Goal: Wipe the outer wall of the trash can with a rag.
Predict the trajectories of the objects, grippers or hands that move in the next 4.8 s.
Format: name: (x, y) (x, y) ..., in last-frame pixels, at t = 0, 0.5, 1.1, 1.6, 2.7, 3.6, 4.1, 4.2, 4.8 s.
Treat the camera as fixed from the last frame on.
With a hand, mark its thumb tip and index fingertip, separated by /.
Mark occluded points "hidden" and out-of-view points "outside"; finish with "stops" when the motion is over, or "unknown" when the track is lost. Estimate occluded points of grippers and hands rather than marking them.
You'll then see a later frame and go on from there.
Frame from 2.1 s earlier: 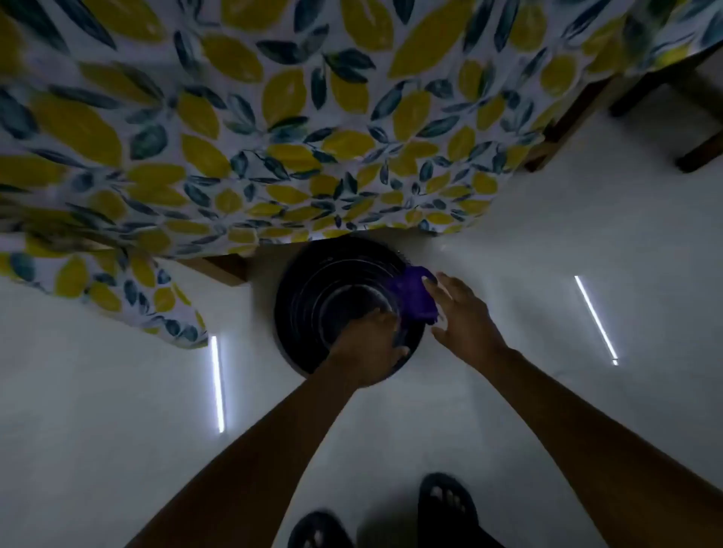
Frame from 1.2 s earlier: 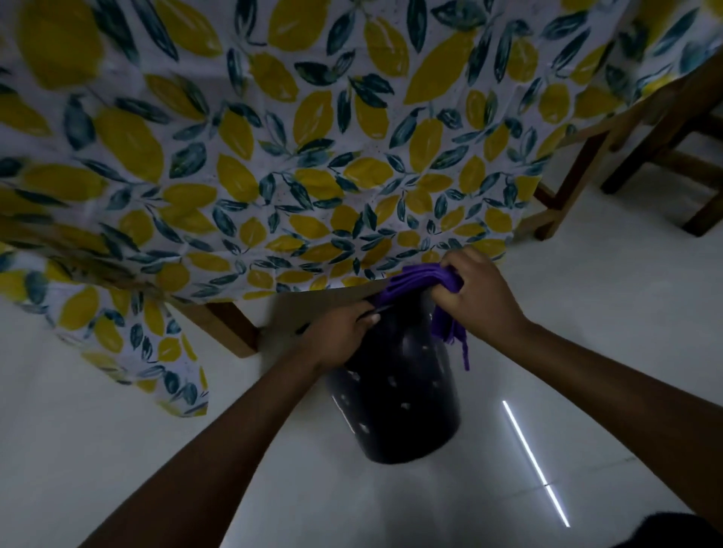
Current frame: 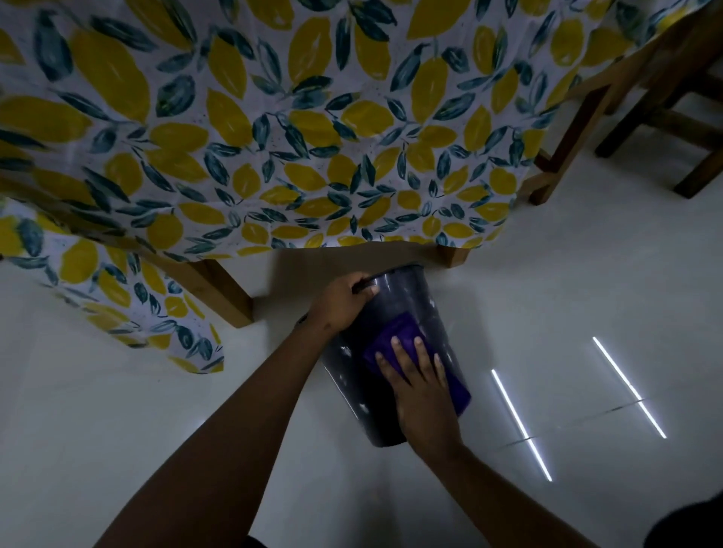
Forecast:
black plastic trash can: (386, 356) (382, 357) (373, 361) (376, 363) (368, 371) (367, 369) (364, 368) (364, 369) (368, 364)
purple rag: (411, 359) (408, 362) (402, 353) (409, 360) (395, 362) (396, 380) (384, 376) (382, 377) (392, 372)
left hand: (375, 287)/(373, 282) (383, 296)/(377, 280) (378, 303)/(372, 290) (371, 309)/(364, 295) (379, 311)/(363, 296) (353, 316)/(342, 309) (359, 309)/(358, 287) (376, 305)/(364, 288) (358, 305)/(350, 299)
right hand: (396, 398)/(383, 352) (391, 392)/(381, 352) (385, 377)/(384, 333) (392, 379)/(395, 337) (381, 383)/(378, 341) (377, 408)/(379, 362) (363, 412)/(358, 363) (363, 411)/(359, 364) (376, 395)/(372, 350)

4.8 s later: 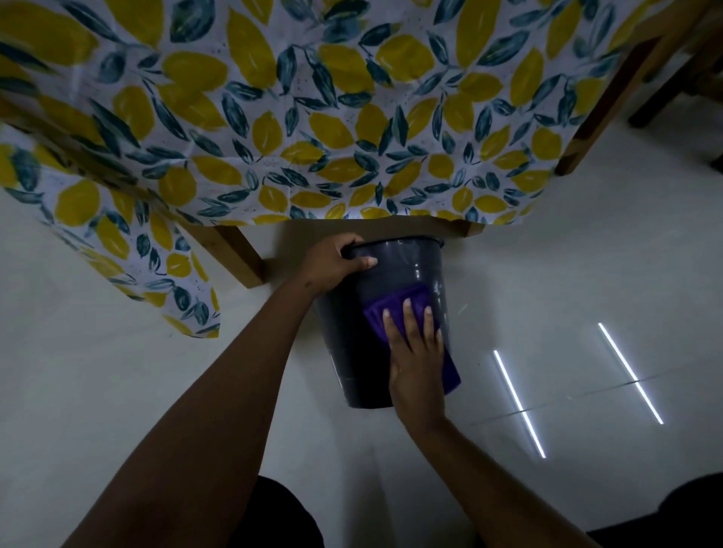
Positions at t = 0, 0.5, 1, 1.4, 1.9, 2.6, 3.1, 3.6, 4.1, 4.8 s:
black plastic trash can: (384, 323) (385, 322) (380, 324) (390, 312) (382, 311) (374, 316) (376, 322) (371, 329) stops
purple rag: (409, 331) (407, 327) (399, 340) (419, 336) (414, 339) (406, 351) (411, 313) (399, 304) (406, 312) (413, 326)
left hand: (377, 262)/(368, 256) (377, 262)/(369, 256) (398, 260)/(382, 246) (387, 255)/(372, 251) (363, 258)/(352, 249) (359, 262)/(349, 243) (368, 268)/(357, 248) (374, 270)/(362, 259) (364, 274)/(352, 265) (353, 275)/(345, 265)
right hand: (391, 355)/(390, 308) (390, 354)/(388, 306) (382, 373)/(372, 328) (398, 366)/(401, 316) (393, 375)/(395, 323) (390, 390)/(385, 337) (395, 338)/(395, 292) (384, 323)/(381, 281) (390, 319)/(393, 282) (396, 340)/(399, 301)

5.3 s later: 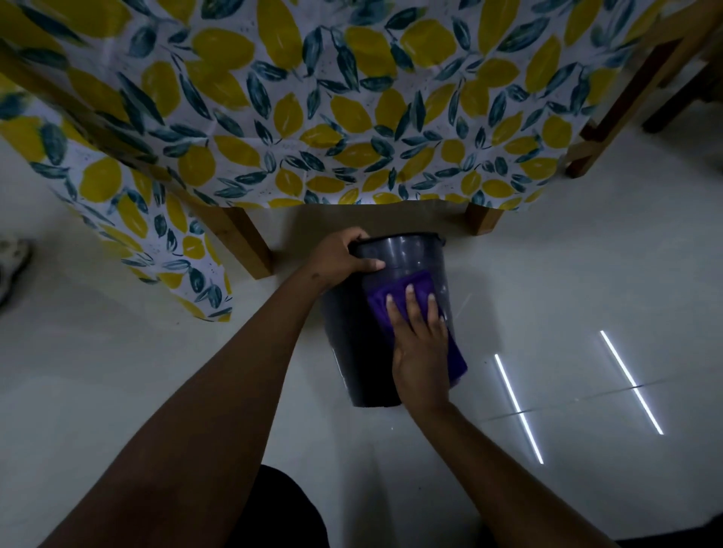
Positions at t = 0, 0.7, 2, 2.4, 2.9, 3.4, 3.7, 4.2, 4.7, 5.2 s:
black plastic trash can: (386, 320) (403, 302) (398, 306) (397, 310) (396, 310) (391, 319) (382, 318) (385, 322) stops
purple rag: (413, 319) (429, 290) (439, 330) (440, 290) (424, 308) (417, 336) (424, 311) (429, 302) (418, 295) (416, 313)
left hand: (384, 265)/(371, 252) (362, 267)/(353, 259) (379, 259)/(367, 234) (384, 263)/(371, 236) (379, 265)/(366, 234) (395, 265)/(380, 244) (378, 263)/(363, 244) (376, 270)/(367, 254) (374, 274)/(367, 259) (364, 276)/(359, 263)
right hand: (395, 341)/(396, 293) (408, 310)/(406, 264) (419, 359)/(420, 311) (428, 291)/(428, 256) (412, 332)/(400, 286) (401, 369)/(394, 319) (415, 313)/(417, 281) (421, 298)/(424, 265) (407, 305)/(405, 265) (398, 336)/(395, 287)

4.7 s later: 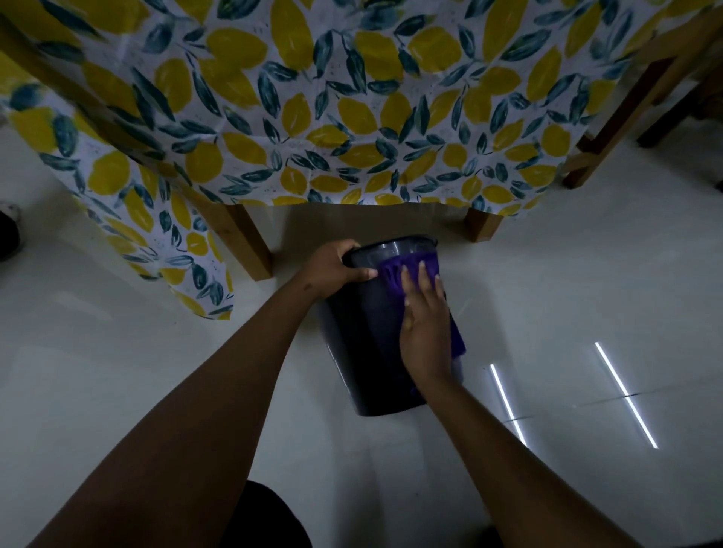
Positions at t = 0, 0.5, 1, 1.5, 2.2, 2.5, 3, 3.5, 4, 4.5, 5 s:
purple rag: (419, 297) (417, 315) (418, 333) (415, 307) (423, 297) (421, 346) (423, 333) (406, 310) (417, 323) (404, 339) (418, 323)
left hand: (376, 275)/(369, 261) (366, 277)/(361, 265) (404, 267)/(384, 262) (382, 262)/(365, 264) (378, 266)/(366, 257) (375, 265)/(364, 255) (370, 263)/(358, 253) (375, 263)/(362, 255) (372, 264)/(359, 253) (381, 273)/(368, 260) (371, 272)/(360, 263)
right hand: (408, 307)/(406, 268) (399, 338)/(397, 289) (399, 364)/(401, 312) (402, 334)/(392, 288) (418, 302)/(412, 263) (401, 370)/(401, 323) (406, 358)/(406, 310) (395, 332)/(381, 287) (404, 348)/(391, 299) (390, 379)/(372, 328) (407, 339)/(400, 295)

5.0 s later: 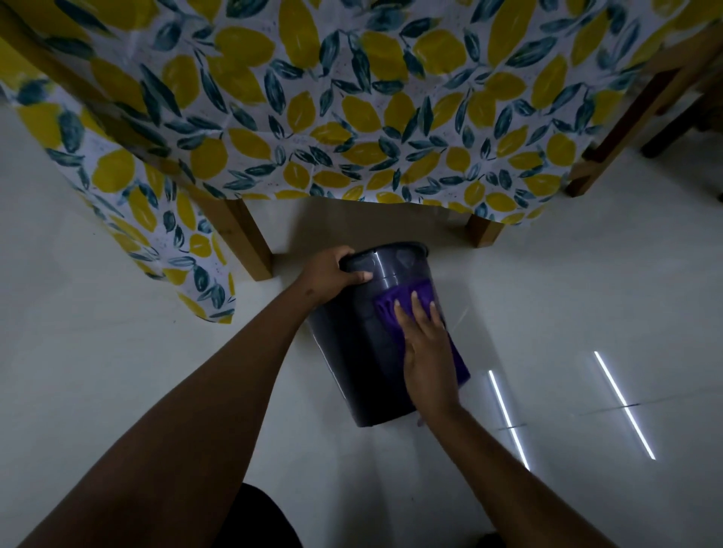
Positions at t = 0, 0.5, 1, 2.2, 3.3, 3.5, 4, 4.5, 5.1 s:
black plastic trash can: (382, 333) (379, 335) (386, 326) (384, 334) (378, 333) (374, 333) (376, 330) (371, 340) (365, 338)
purple rag: (418, 327) (415, 305) (415, 305) (405, 348) (411, 348) (401, 307) (397, 322) (384, 369) (413, 315)
left hand: (372, 275)/(361, 265) (369, 279)/(359, 269) (366, 275)/(357, 264) (368, 264)/(357, 265) (361, 272)/(356, 259) (359, 272)/(356, 260) (369, 256)/(360, 254) (366, 270)/(356, 260) (361, 266)/(355, 265)
right hand: (407, 343)/(401, 298) (409, 315)/(401, 273) (408, 321)/(393, 278) (389, 392)/(368, 338) (400, 389)/(382, 333) (396, 328)/(374, 282) (394, 352)/(364, 312) (389, 432)/(343, 388) (407, 319)/(416, 289)

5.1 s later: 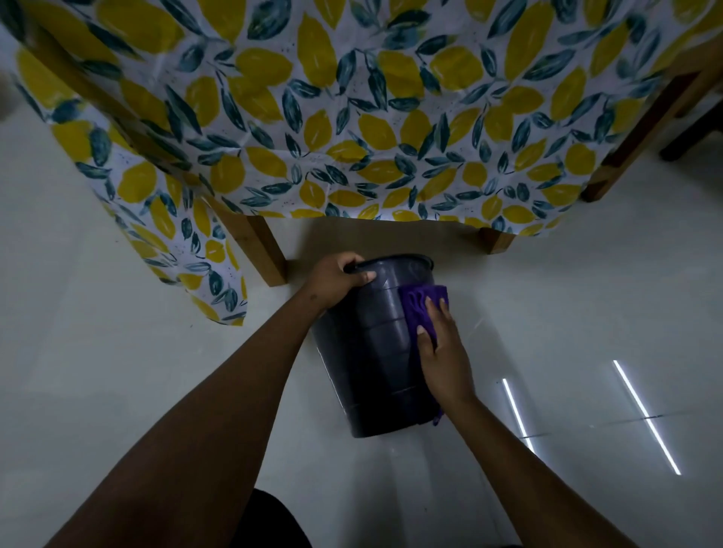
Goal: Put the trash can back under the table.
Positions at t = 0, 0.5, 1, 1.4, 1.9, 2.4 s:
black plastic trash can: (378, 345) (400, 306) (408, 296) (410, 292) (407, 296) (402, 299)
purple rag: (426, 322) (482, 291) (480, 261) (483, 236) (482, 295) (478, 293)
left hand: (375, 274)/(368, 273) (392, 282)/(381, 276) (406, 320)/(394, 315) (385, 347)/(379, 340) (398, 355)/(389, 337) (325, 296)/(311, 273)
right hand: (420, 327)/(429, 297) (495, 273)/(507, 251) (476, 259)/(485, 234) (502, 257)/(490, 230) (479, 270)/(498, 274) (464, 264)/(482, 267)

